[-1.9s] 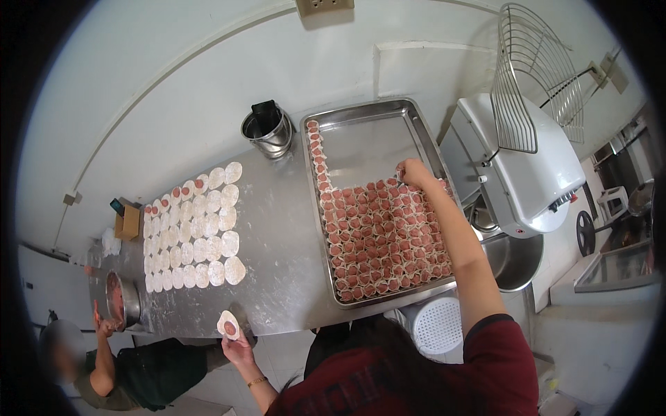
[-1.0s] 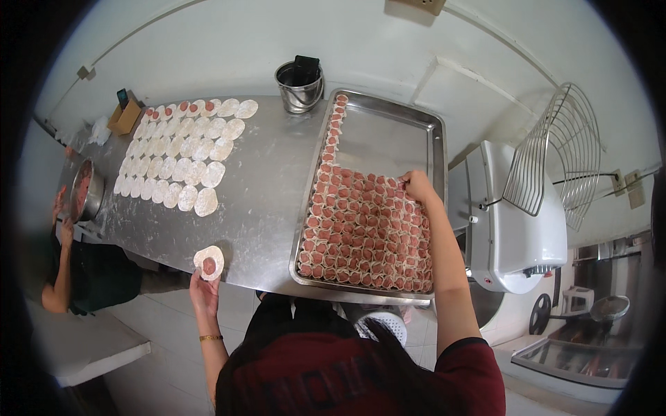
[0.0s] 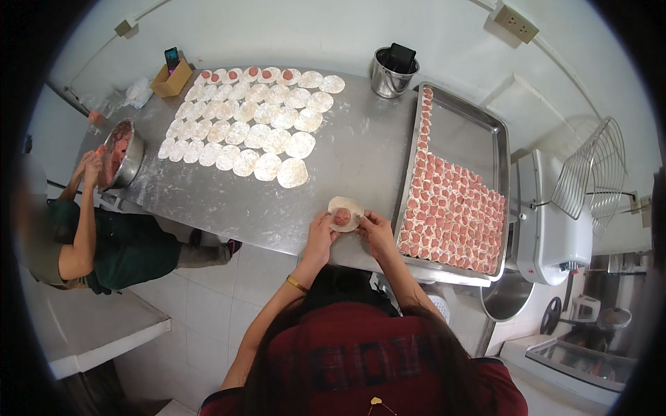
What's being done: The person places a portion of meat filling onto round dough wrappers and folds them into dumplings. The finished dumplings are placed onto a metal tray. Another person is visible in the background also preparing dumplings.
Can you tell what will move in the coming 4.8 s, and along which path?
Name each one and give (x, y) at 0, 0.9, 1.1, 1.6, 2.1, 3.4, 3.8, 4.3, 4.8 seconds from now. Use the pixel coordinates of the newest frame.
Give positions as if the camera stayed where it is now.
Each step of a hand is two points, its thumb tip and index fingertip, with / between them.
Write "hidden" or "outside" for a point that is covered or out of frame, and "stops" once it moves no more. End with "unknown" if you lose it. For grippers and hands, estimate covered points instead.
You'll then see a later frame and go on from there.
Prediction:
round dumpling wrapper with meat filling: (343, 215) (350, 213) (355, 210) (356, 223) (355, 232) (359, 227) (361, 221) (363, 220) (363, 214)
left hand: (329, 215)/(338, 209) (340, 219)/(339, 214) (341, 216)/(340, 209) (346, 229)/(342, 222) (349, 239)/(350, 224) (354, 233)/(350, 226) (354, 226)/(352, 216) (355, 224)/(356, 212) (357, 222)/(356, 210)
right hand: (359, 215)/(354, 213) (361, 220)/(362, 211) (362, 222)/(363, 210) (361, 230)/(361, 218) (367, 234)/(360, 222) (367, 232)/(361, 220) (369, 228)/(363, 213) (367, 228)/(365, 214) (369, 222)/(364, 211)

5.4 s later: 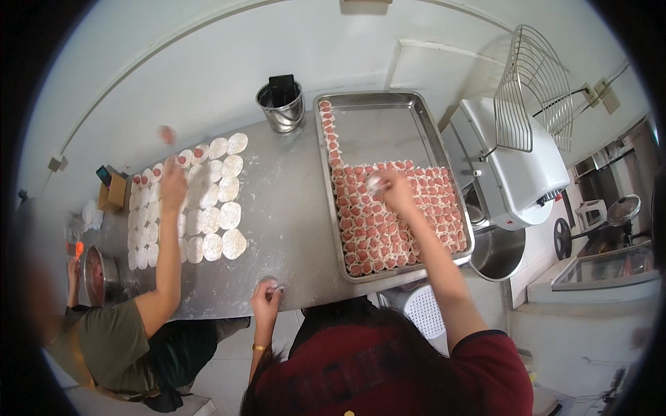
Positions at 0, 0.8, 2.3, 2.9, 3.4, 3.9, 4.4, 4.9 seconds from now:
round dumpling wrapper with meat filling: (375, 184) (410, 164) (415, 161) hidden hidden hidden hidden hidden
left hand: (278, 291)/(273, 284) (290, 309)/(287, 303) (296, 306)/(292, 298) (257, 272)/(253, 265) (154, 192)/(154, 192) (136, 196)/(135, 199) (132, 187)/(138, 187) (130, 186)/(136, 179)
right hand: (377, 189)/(373, 178) (416, 167)/(408, 161) (420, 161)/(410, 158) (422, 153)/(415, 141) (295, 223)/(284, 209) (300, 229)/(289, 212) stops

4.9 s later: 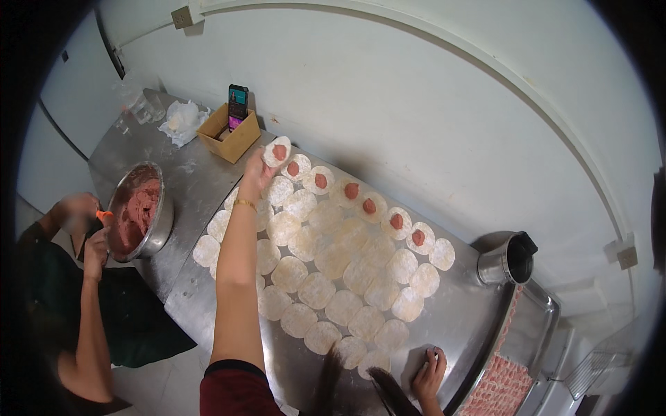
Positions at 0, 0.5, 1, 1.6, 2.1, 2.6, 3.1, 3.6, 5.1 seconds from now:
round dumpling wrapper with meat filling: (278, 152) (402, 340) (416, 389) (420, 396) (426, 402) (418, 405) (417, 405) (419, 408) (422, 402)
left hand: (263, 148)/(277, 146) (386, 320)/(397, 320) (399, 381)/(400, 374) (404, 389)/(407, 380) (409, 400)/(410, 391) (404, 400)/(404, 396) (410, 402)/(407, 394) (409, 404)/(407, 395) (410, 399)/(414, 390)
right hand: (425, 369)/(431, 351) (423, 358)/(424, 350) (421, 381)/(415, 380) (417, 391)/(421, 382) (423, 393)/(425, 385) (416, 398)/(420, 385) (419, 398)/(417, 393) stops

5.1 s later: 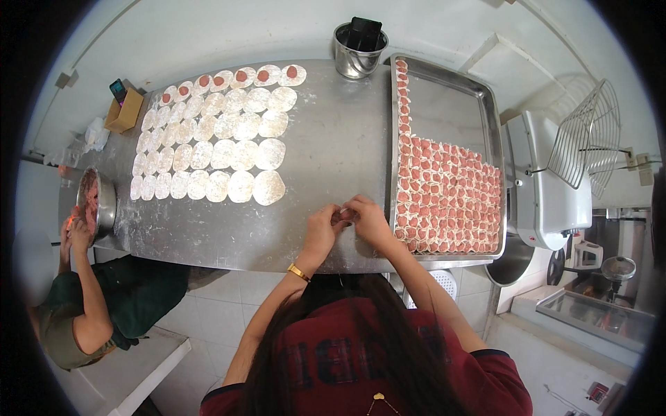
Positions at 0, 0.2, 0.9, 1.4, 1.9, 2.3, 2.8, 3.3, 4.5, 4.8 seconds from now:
round dumpling wrapper with meat filling: (344, 214) (349, 213) (348, 211) (335, 211) (480, 148) (470, 154) (470, 155) hidden hidden hidden
round dumpling wrapper with meat filling: (169, 96) (169, 96) (169, 96) (169, 96) (169, 96) (169, 96) (169, 96) (169, 96) (348, 185) (348, 185)
left hand: (343, 222)/(341, 210) (341, 221)/(339, 207) (338, 219)/(337, 209) (331, 221)/(330, 214) (298, 250)/(299, 242) (302, 264)/(303, 255) (309, 261)/(310, 252) (248, 188)/(246, 180) (329, 179)/(326, 170) (337, 176)/(334, 172)
right hand: (352, 215)/(347, 211) (360, 214)/(351, 206) (359, 212)/(349, 200) (349, 218)/(338, 204) (478, 155)/(478, 143) (474, 160)/(468, 150) (475, 158)/(468, 151) (468, 138)/(460, 123) (353, 210)/(361, 194) (360, 200)/(367, 194)

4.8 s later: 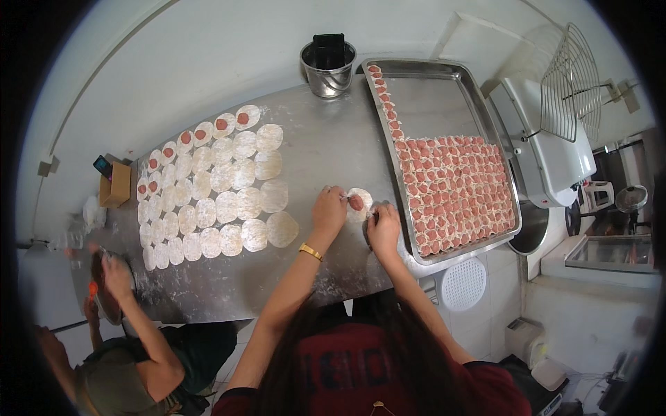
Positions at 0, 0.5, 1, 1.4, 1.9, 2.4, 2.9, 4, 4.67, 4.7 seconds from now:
round dumpling wrapper with meat filling: (357, 204) (357, 206) (356, 208) (355, 217) (358, 223) (361, 222) (359, 224) (365, 219) (365, 212) (364, 212)
left hand: (344, 199)/(340, 196) (343, 211)/(345, 200) (344, 213)/(342, 206) (347, 227)/(344, 218) (355, 232)/(349, 216) (356, 233)/(350, 219) (356, 231)/(348, 222) (359, 226)/(353, 215) (361, 219)/(357, 208) (360, 218)/(357, 208)
right hand: (373, 216)/(378, 208) (368, 212)/(367, 202) (362, 218)/(362, 207) (360, 227)/(360, 213) (371, 228)/(365, 214) (370, 223)/(362, 213) (366, 225)/(359, 216) (374, 222)/(368, 206) (370, 218)/(365, 203) (370, 218)/(364, 203)

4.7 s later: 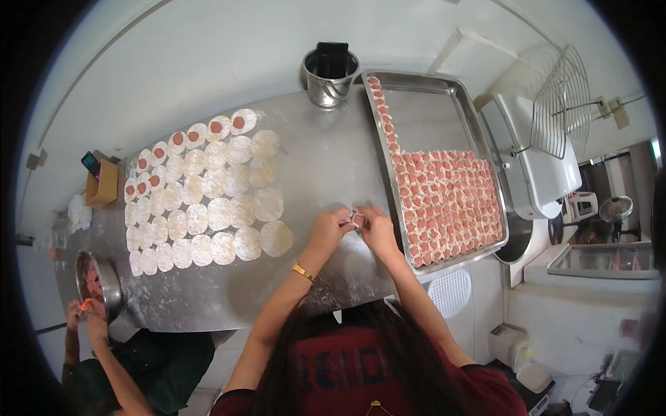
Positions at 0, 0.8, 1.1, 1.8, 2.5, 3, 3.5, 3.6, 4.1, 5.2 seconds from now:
round dumpling wrapper with meat filling: (357, 219) (431, 216) (483, 154) (462, 154) (467, 151) (471, 147) hidden hidden hidden hidden
round dumpling wrapper with meat filling: (242, 122) (242, 118) (249, 123) (362, 182) (371, 202) (369, 202) (352, 227) (347, 231) (348, 232) (356, 249)
left hand: (354, 226)/(350, 216) (235, 130)/(230, 135) (245, 125)/(238, 139) (335, 205)/(331, 205) (342, 227)/(330, 219) (340, 221)/(332, 217) (330, 232)/(322, 226) (328, 235)/(320, 228) (333, 236)/(330, 225) (344, 247)/(339, 240)
right hand: (363, 225)/(358, 210) (432, 221)/(434, 208) (483, 161)/(484, 151) (466, 160)/(462, 153) (473, 151)/(462, 145) (475, 149)/(466, 140) (369, 217)/(366, 212) (358, 220)/(356, 213) (357, 226)/(352, 215) (362, 243)/(356, 229)

